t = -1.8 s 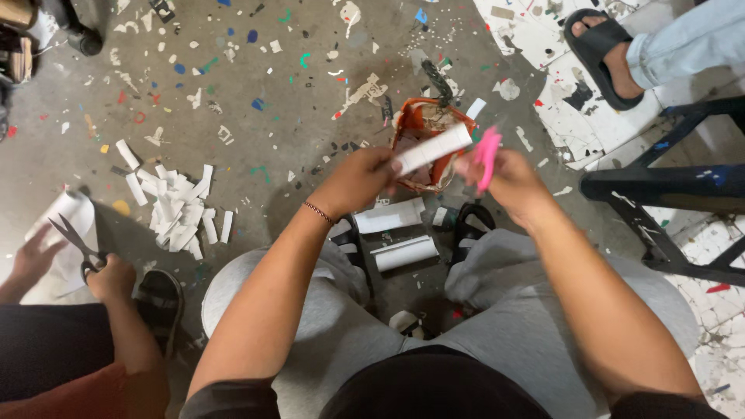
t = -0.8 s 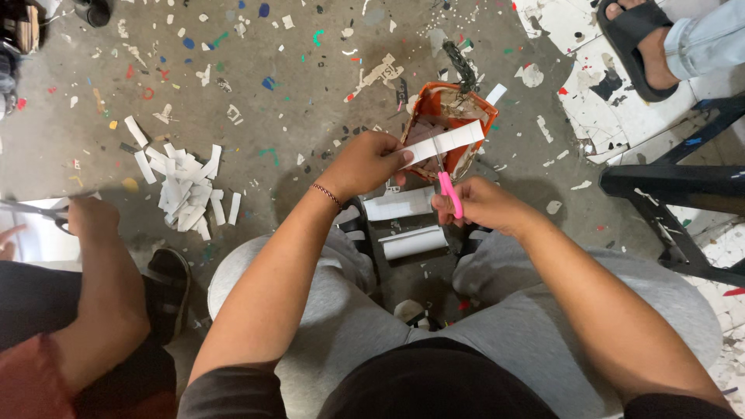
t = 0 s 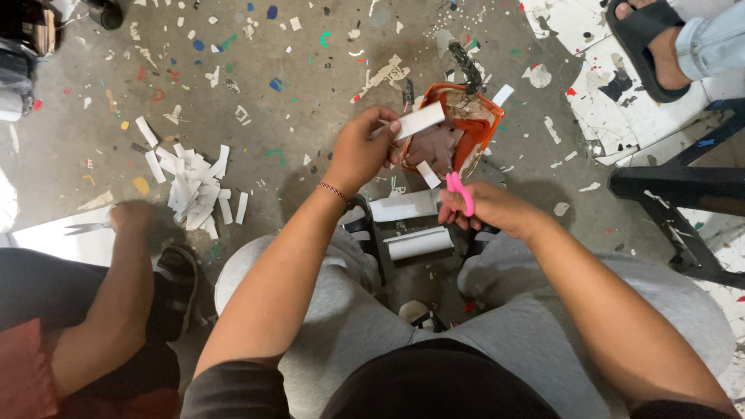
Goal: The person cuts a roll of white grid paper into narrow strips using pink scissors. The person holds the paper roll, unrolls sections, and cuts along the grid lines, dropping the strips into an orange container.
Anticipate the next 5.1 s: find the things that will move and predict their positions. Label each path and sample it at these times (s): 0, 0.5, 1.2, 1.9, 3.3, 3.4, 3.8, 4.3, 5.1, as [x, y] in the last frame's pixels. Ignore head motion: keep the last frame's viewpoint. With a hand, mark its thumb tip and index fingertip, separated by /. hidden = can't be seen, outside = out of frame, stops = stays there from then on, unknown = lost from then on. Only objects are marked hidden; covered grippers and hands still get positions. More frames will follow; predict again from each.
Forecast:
pink scissors: [456, 186] [448, 189] [453, 187] [479, 158] [476, 157] [486, 144] [542, 104] [515, 122] [527, 130]
narrow white paper strip: [419, 120] [444, 146] [447, 147] hidden hidden hidden hidden hidden hidden
white grid paper sheet: [403, 206] [403, 206] [403, 206] [403, 206] [403, 206] [403, 206] [403, 206] [404, 193] [445, 140]
left hand: [396, 131]/[400, 124] [415, 155]/[411, 125] [420, 153]/[410, 122] [434, 150]/[434, 134] [347, 167]/[346, 160] [349, 179]/[344, 173] [428, 177]/[418, 194] [395, 219]/[398, 215] [444, 176]/[475, 149]
right hand: [443, 194]/[445, 222] [434, 205]/[443, 225] [441, 200]/[450, 226] [464, 164]/[470, 195] [458, 173]/[463, 192] [469, 157]/[473, 177] [513, 119]/[503, 147] [491, 139]/[485, 164] [487, 148]/[507, 123]

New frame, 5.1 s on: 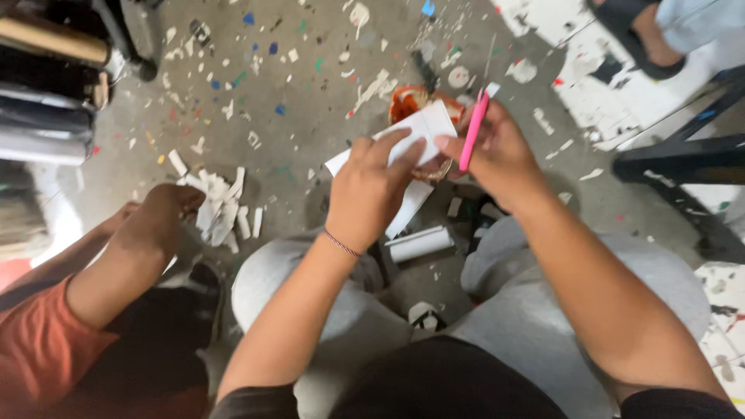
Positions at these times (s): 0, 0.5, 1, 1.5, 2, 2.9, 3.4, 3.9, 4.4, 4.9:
pink scissors: [476, 122] [482, 123] [456, 165] [438, 168] [440, 167] [439, 167] [443, 163] [448, 163] [444, 156] [426, 173]
white grid paper sheet: [402, 140] [412, 160] [369, 113] [381, 124] [383, 122] [389, 124] [393, 125] [394, 137] [389, 151] [385, 133]
left hand: [402, 173]/[424, 144] [392, 171]/[385, 147] [343, 117]/[335, 110] [354, 118]/[344, 115] [356, 118]/[347, 116] [363, 122]/[355, 120] [369, 126]/[362, 127] [378, 137]/[372, 137] [376, 148]/[370, 147] [372, 135]/[358, 126]
right hand: [441, 143]/[458, 118] [455, 138]/[472, 121] [437, 178]/[435, 185] [425, 181]/[427, 207] [428, 177]/[430, 206] [426, 176]/[432, 204] [427, 171]/[435, 199] [430, 168]/[434, 189] [431, 165]/[439, 187] [416, 180]/[422, 213]

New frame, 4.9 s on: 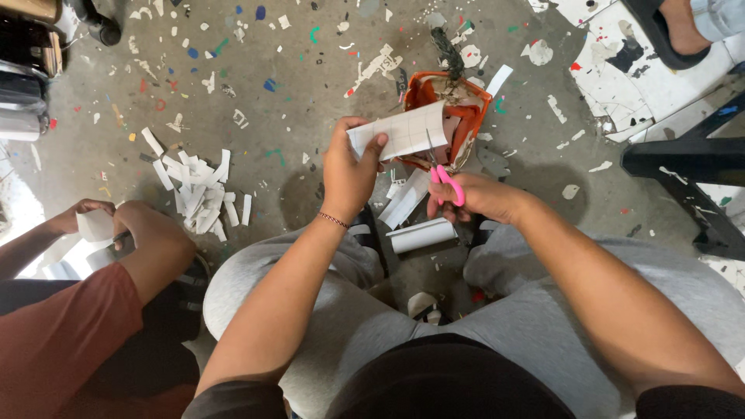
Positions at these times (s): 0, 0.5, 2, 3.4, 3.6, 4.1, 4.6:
pink scissors: [441, 176] [440, 176] [456, 156] [442, 181] [442, 180] [446, 179] [455, 157]
white grid paper sheet: [398, 133] [396, 129] [403, 145] [405, 142] [406, 140] [408, 146] [406, 150]
left hand: [385, 135]/[369, 125] [381, 134]/[365, 122] [398, 150]/[383, 137] [401, 152]/[385, 133] [402, 153]/[386, 135] [411, 161]/[396, 141] [406, 157]/[397, 143]
right hand: [432, 184]/[436, 217] [428, 189]/[434, 208] [446, 162]/[445, 190] [429, 196]/[439, 215] [430, 196]/[437, 210] [433, 186]/[438, 201] [447, 163]/[446, 194]

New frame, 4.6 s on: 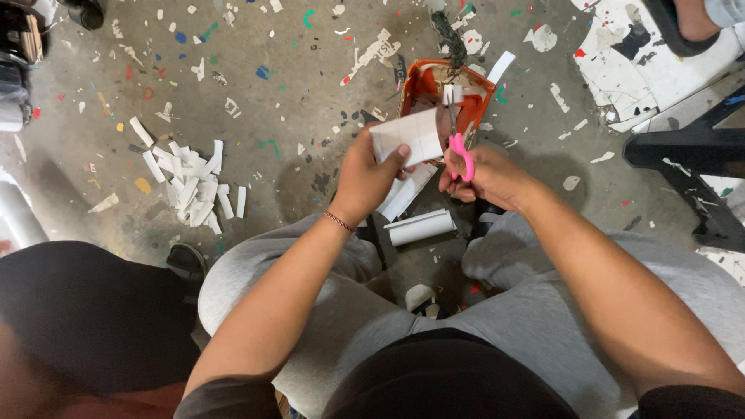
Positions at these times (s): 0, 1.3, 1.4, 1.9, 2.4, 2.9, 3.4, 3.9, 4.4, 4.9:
pink scissors: [458, 148] [438, 178] [438, 178] [440, 179] [443, 182] [447, 176] [459, 150] [440, 180] stops
white grid paper sheet: [407, 140] [408, 134] [408, 132] [410, 138] [412, 147] [412, 154] [408, 138] [425, 131] stops
left hand: [407, 147]/[399, 133] [409, 144]/[405, 143] [409, 142]/[404, 144] [414, 156]/[409, 162] [411, 143]/[415, 150] [423, 152]/[426, 157] [407, 148]/[408, 132] [408, 139]/[405, 130] [404, 136]/[383, 124] [410, 145]/[383, 128]
right hand: [449, 154]/[447, 186] [428, 199]/[431, 207] [427, 201]/[432, 206] [429, 201]/[436, 205] [430, 202]/[436, 208] [435, 192]/[439, 194] [438, 169]/[443, 185] [424, 198]/[430, 206] [424, 196]/[428, 211] [428, 196]/[434, 205]

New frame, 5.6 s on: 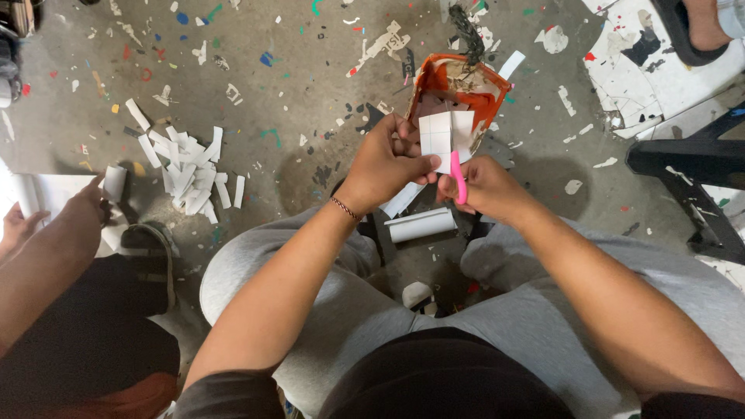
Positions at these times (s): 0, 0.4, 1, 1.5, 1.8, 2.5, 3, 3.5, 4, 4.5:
pink scissors: [456, 171] [464, 151] [446, 183] [445, 184] [444, 184] [444, 184] [446, 184] [456, 173] [471, 154] [501, 131]
white grid paper sheet: [438, 140] [434, 144] [413, 127] [431, 136] [425, 130] [429, 136] [433, 139] [440, 143] [437, 129] hidden
left hand: [434, 157]/[406, 138] [426, 154]/[410, 136] [409, 131]/[410, 120] [421, 148]/[397, 125] [419, 148]/[392, 123] [420, 140]/[418, 149] [428, 147]/[425, 158] [439, 154]/[430, 166] [431, 137]/[426, 143] [408, 159]/[408, 152]
right hand: [440, 182]/[439, 196] [452, 162]/[447, 186] [429, 202]/[437, 208] [430, 201]/[440, 214] [431, 205]/[442, 221] [431, 207]/[441, 220] [433, 202]/[445, 218] [443, 186]/[445, 196] [452, 172]/[470, 188] [474, 156]/[479, 130]

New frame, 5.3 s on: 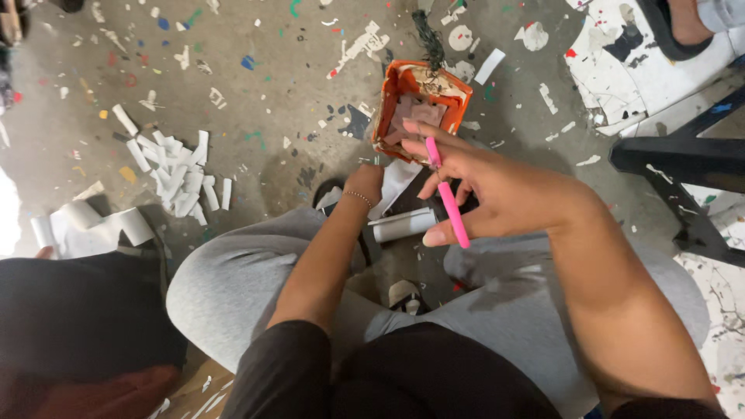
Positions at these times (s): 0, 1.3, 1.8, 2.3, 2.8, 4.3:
pink scissors: [442, 186] [413, 187] [420, 192] [424, 194] [427, 184] [410, 183]
white grid paper sheet with green print: [397, 183] [317, 162] [329, 165] [337, 173] [351, 177] [318, 148]
left hand: [374, 185]/[378, 175] [315, 189]/[308, 170] [322, 196]/[314, 175] [328, 207]/[319, 184] [344, 211]/[341, 192] [319, 152]/[307, 139]
right hand: [432, 247]/[425, 200] [408, 220]/[419, 230] [416, 223]/[428, 231] [416, 221]/[431, 229] [416, 207]/[426, 221] [402, 205]/[407, 219]

